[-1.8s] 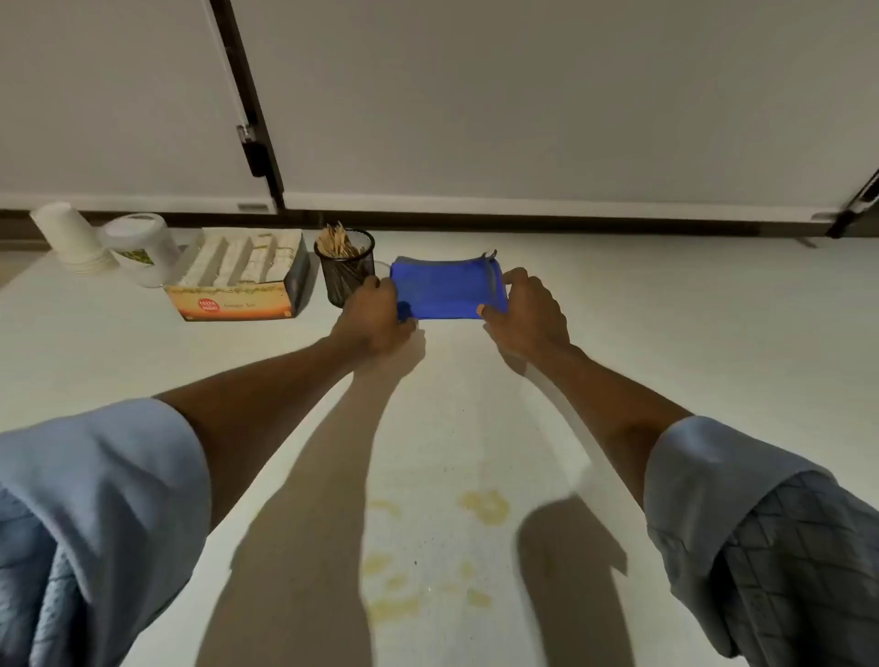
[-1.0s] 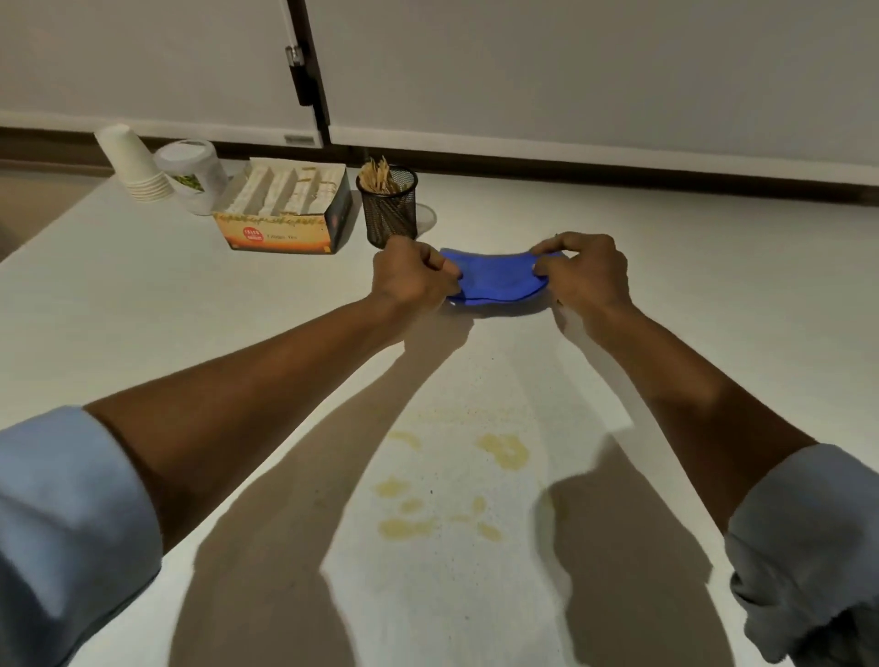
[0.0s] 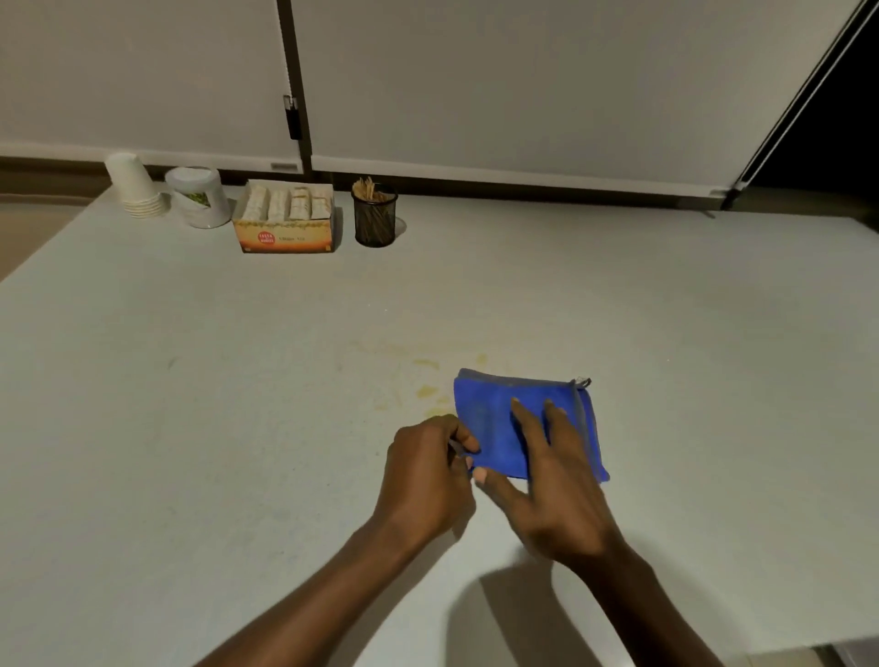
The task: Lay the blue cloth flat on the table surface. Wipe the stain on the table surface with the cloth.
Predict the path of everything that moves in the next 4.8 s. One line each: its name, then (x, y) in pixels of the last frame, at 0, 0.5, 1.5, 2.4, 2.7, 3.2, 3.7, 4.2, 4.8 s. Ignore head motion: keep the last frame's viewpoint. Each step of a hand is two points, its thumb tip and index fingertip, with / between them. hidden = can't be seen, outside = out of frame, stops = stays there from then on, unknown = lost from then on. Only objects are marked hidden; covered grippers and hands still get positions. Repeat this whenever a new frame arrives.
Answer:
blue cloth: (527, 426) (492, 395) (447, 362) (422, 361) (344, 354) (342, 349) (404, 351) (475, 369) (511, 383)
left hand: (448, 460)/(469, 455) (434, 489)/(360, 443) (391, 513)/(302, 481) (337, 487)/(248, 444) (337, 484)/(241, 441) (334, 491)/(229, 443) (373, 496)/(273, 438) (398, 493)/(300, 433) (442, 500)/(349, 420)
right hand: (475, 466)/(518, 396) (449, 434)/(446, 390) (406, 390)/(402, 360) (384, 388)/(380, 358) (304, 394)/(298, 362) (302, 385)/(299, 355) (369, 385)/(363, 355) (436, 396)/(434, 363) (471, 412)/(467, 375)

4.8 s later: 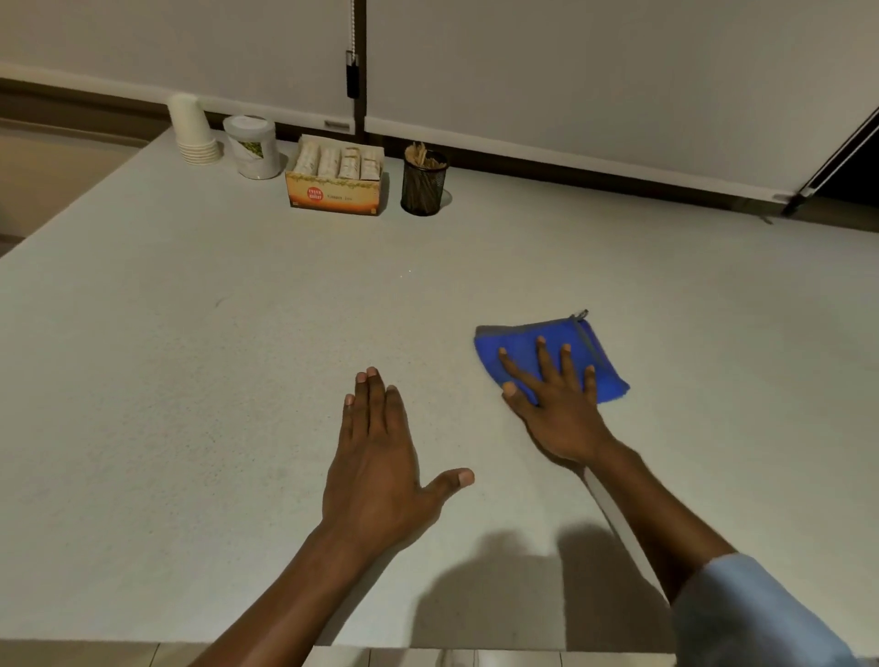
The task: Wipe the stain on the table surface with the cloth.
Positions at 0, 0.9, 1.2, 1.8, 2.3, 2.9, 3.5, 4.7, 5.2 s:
blue cloth: (549, 362) (540, 325) (489, 288) (441, 281) (483, 309) (592, 352) (575, 355) (385, 347) (472, 373)
left hand: (472, 464)/(386, 376) (465, 442)/(371, 368) (466, 441)/(368, 367) (413, 423)/(314, 362) (416, 429)/(321, 363) (452, 454)/(354, 374) (445, 455)/(342, 373) (410, 442)/(307, 367) (420, 390)/(396, 327)
right hand: (506, 385)/(504, 350) (503, 342)/(500, 316) (446, 303)/(447, 282) (399, 301)/(398, 278) (453, 338)/(443, 311) (556, 372)/(550, 342) (537, 373)/(535, 341) (358, 388)/(343, 357) (508, 342)/(472, 353)

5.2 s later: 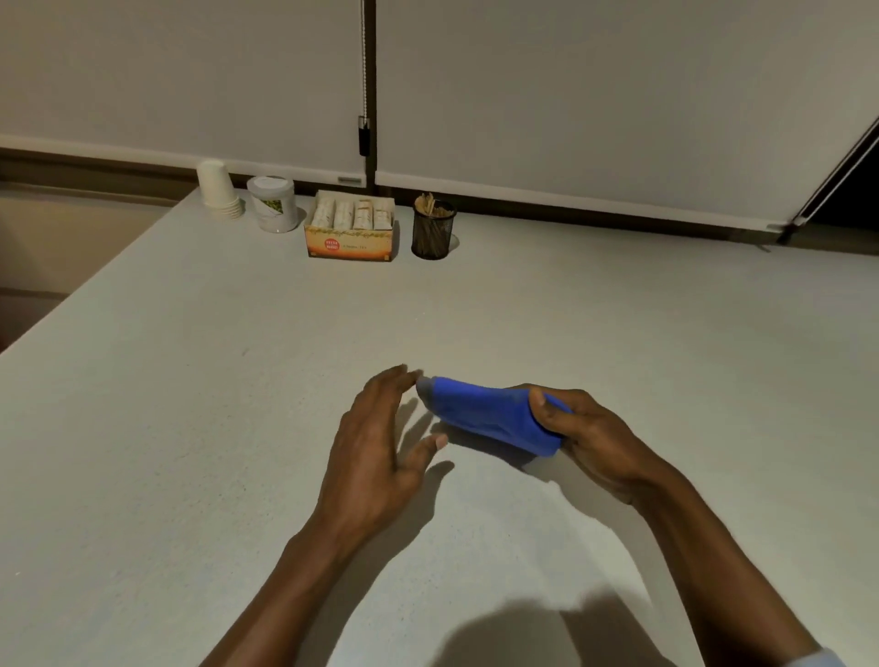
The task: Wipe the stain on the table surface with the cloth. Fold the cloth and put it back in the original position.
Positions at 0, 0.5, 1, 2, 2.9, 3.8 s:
blue cloth: (494, 414) (547, 377) (567, 318) (534, 233) (514, 250) (522, 239)
left hand: (444, 432)/(418, 371) (507, 331)/(506, 326) (521, 306)/(514, 274) (507, 210)/(496, 209) (491, 268)/(479, 246) (487, 266)/(481, 218)
right hand: (527, 384)/(492, 394) (610, 346)/(590, 340) (582, 298)/(584, 295) (562, 216)/(567, 217) (536, 269)/(528, 255) (547, 270)/(548, 223)

